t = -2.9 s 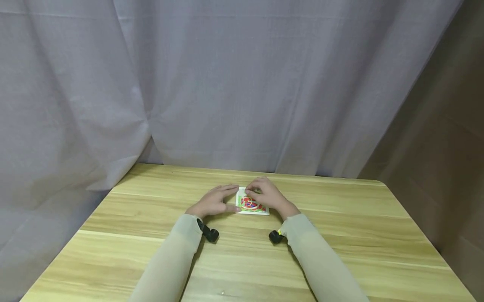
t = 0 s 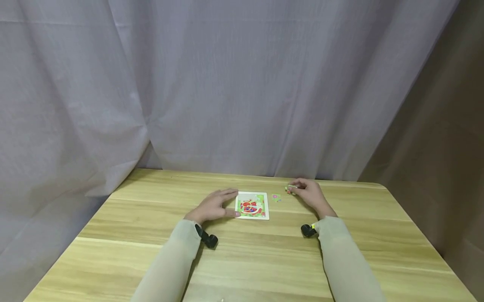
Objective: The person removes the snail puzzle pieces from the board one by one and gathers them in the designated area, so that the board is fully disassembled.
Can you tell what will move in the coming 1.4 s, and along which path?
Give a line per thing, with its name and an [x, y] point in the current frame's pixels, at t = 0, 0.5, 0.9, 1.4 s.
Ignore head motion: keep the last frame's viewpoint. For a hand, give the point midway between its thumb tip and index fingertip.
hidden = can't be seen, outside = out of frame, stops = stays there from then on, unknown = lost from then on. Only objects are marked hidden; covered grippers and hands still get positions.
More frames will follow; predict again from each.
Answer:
right hand: [296, 185] [294, 191] [295, 195] [293, 195]

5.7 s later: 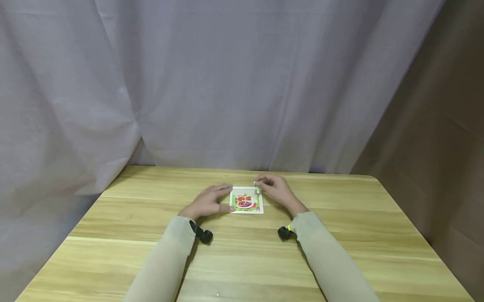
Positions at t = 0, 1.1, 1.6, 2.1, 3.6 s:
green and white corner puzzle piece: [258, 190] [299, 194] stops
right hand: [263, 182] [304, 186] [302, 189] [302, 188] [243, 194]

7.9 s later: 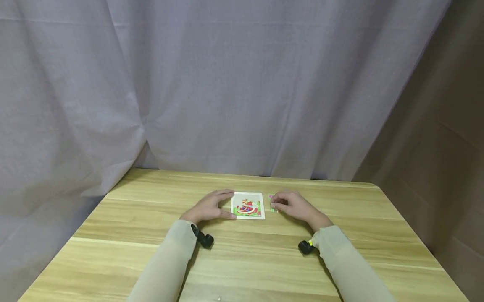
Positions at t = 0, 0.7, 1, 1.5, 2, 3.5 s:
right hand: [278, 205] [278, 207] [277, 206] [277, 206] [279, 202] [253, 203]

